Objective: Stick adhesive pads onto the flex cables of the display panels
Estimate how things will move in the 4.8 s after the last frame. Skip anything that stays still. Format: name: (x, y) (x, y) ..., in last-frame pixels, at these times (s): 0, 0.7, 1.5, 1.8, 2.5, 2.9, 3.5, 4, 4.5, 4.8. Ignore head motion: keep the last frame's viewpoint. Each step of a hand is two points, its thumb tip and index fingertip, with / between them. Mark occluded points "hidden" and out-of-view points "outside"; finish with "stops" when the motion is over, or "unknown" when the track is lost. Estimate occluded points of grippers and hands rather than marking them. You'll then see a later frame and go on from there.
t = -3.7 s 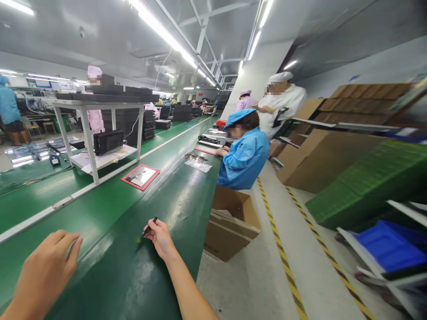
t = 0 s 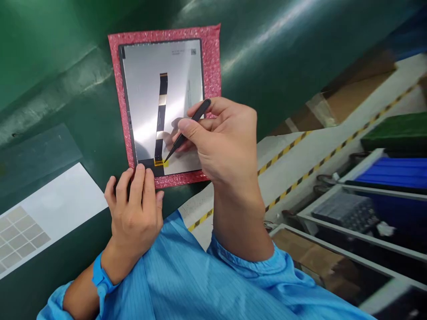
display panel on pink bubble wrap: (163, 107) (164, 124) stops
black tweezers: (188, 129) (191, 126) (191, 125) (191, 124) (201, 124) (207, 127) (213, 128) (214, 129) (207, 137) (103, 189)
left hand: (158, 191)/(151, 171) (161, 190)/(154, 169) (165, 190)/(156, 165) (165, 190)/(157, 164) (162, 188)/(156, 163) (162, 186)/(169, 160) (157, 184)/(164, 159) (160, 185)/(158, 161) (160, 194)/(161, 170) (45, 250)/(25, 237)
right hand: (175, 120)/(188, 118) (174, 122)/(186, 120) (174, 121)/(185, 122) (174, 121)/(187, 124) (182, 113)/(203, 122) (199, 109)/(211, 120) (210, 113)/(219, 122) (212, 111)/(220, 123) (200, 118)/(212, 127) (86, 188)/(109, 182)

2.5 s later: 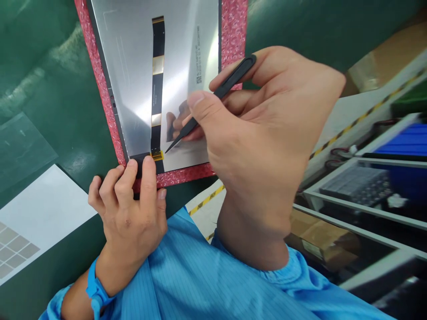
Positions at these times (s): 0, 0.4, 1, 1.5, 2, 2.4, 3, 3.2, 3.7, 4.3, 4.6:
black tweezers: (210, 103) (218, 106) (227, 108) (228, 109) (218, 121) (71, 213) (21, 257) (17, 258) (15, 256) (11, 260) (1, 282)
grey adhesive pad: hidden hidden hidden hidden hidden hidden (45, 259) (45, 259) (45, 259) (43, 262) (35, 274)
left hand: (159, 189)/(150, 159) (159, 185)/(166, 155) (153, 184)/(159, 153) (156, 186)/(152, 157) (157, 195)/(157, 168) (31, 266)/(2, 259) (52, 257)/(27, 248) (53, 256)/(28, 247) (53, 256)/(27, 247) stops
right hand: (181, 87)/(213, 100) (206, 79)/(224, 95) (223, 85)/(236, 98) (227, 80)/(237, 100) (209, 94)/(225, 106) (44, 216)/(80, 200) (18, 255)/(17, 254) (14, 257)/(15, 255) (3, 260)/(19, 248) outside/(15, 252) outside/(9, 271)

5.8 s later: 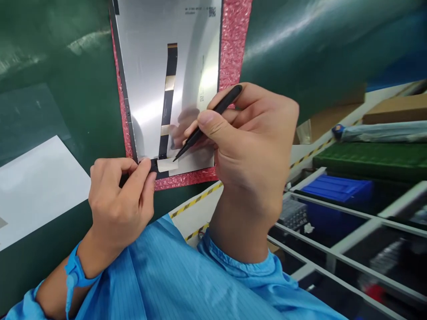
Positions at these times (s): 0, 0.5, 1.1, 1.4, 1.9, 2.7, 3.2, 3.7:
display panel on pink bubble wrap: (172, 87) (172, 87) (172, 87) (172, 87) (172, 87) (172, 87) (172, 87) (171, 97)
black tweezers: (207, 123) (206, 119) (202, 120) (202, 120) (205, 120) (228, 114) (226, 117) (220, 119)
grey adhesive pad: (167, 164) (167, 163) (164, 163) (165, 163) (156, 159) stops
left hand: (146, 175)/(152, 163) (147, 174)/(152, 163) (147, 175)/(150, 163) (146, 174)/(155, 163) (144, 176)/(157, 162) (173, 187)/(171, 158) (175, 189)/(172, 156) (123, 151)/(102, 117)
right hand: (193, 105)/(208, 117) (186, 109)/(205, 116) (183, 111)/(195, 116) (185, 109)/(195, 119) (184, 111)/(199, 114) (219, 92)/(231, 109) (220, 95)/(230, 110) (233, 94)/(230, 106)

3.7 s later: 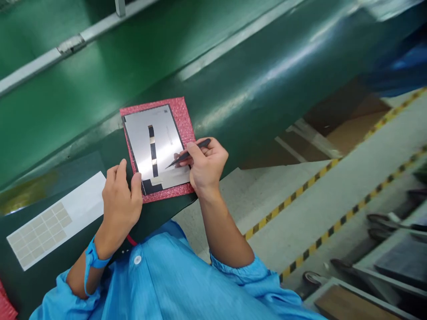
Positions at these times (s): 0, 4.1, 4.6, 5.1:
display panel on pink bubble wrap: hidden (149, 86) (154, 141) (146, 144)
right hand: (188, 142)/(193, 147) (177, 118)/(173, 113) (201, 175)/(191, 170) (194, 177)/(187, 176)

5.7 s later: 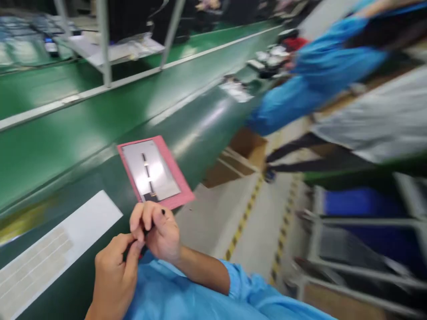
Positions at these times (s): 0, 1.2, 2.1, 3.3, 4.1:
black tweezers: (152, 224) (76, 190) (73, 191) (174, 171) (174, 174)
small yellow tape piece: hidden (68, 205) (68, 205) (164, 188) (163, 195)
left hand: (140, 239)/(144, 242) (66, 216)/(63, 205) (67, 215)/(65, 205) (134, 209)/(133, 200) (159, 201)/(156, 193)
right hand: (156, 212)/(148, 235) (64, 190)/(76, 190) (61, 193)/(74, 192) (166, 167)/(174, 170) (163, 171)/(173, 172)

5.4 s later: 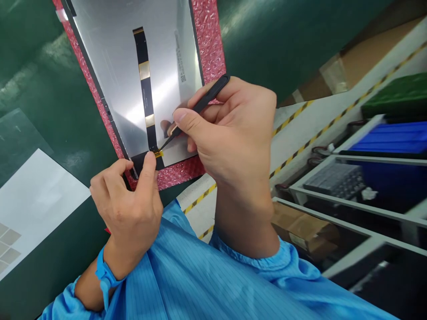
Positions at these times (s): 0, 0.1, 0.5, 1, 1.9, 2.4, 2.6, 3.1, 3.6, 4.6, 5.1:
black tweezers: (194, 113) (196, 113) (208, 110) (202, 114) (22, 229) outside outside outside outside (186, 122) (180, 118)
small yellow tape piece: (158, 154) (158, 154) (158, 163) (158, 163) (158, 163) (158, 163) (158, 163) (158, 163) (158, 163) (158, 163) hidden
grey adhesive pad: hidden hidden hidden hidden hidden (36, 242) (36, 242) (36, 242) (35, 243) (163, 160) (160, 160)
left hand: (146, 172)/(152, 154) (144, 172)/(152, 154) (146, 174)/(160, 150) (148, 183)/(147, 158) (28, 252)/(5, 243) (43, 244)/(20, 235) (41, 244)/(19, 236) (45, 242)/(20, 235) (44, 243)/(20, 235) (140, 186)/(137, 171) (143, 176)/(138, 162)
right hand: (161, 107)/(189, 114) (165, 108)/(194, 114) (185, 95)/(205, 107) (188, 92)/(203, 110) (6, 234)/(18, 218) outside/(6, 231) outside/(6, 232) outside/(9, 231) outside/(8, 232) (163, 120)/(187, 117) (156, 116)/(175, 124)

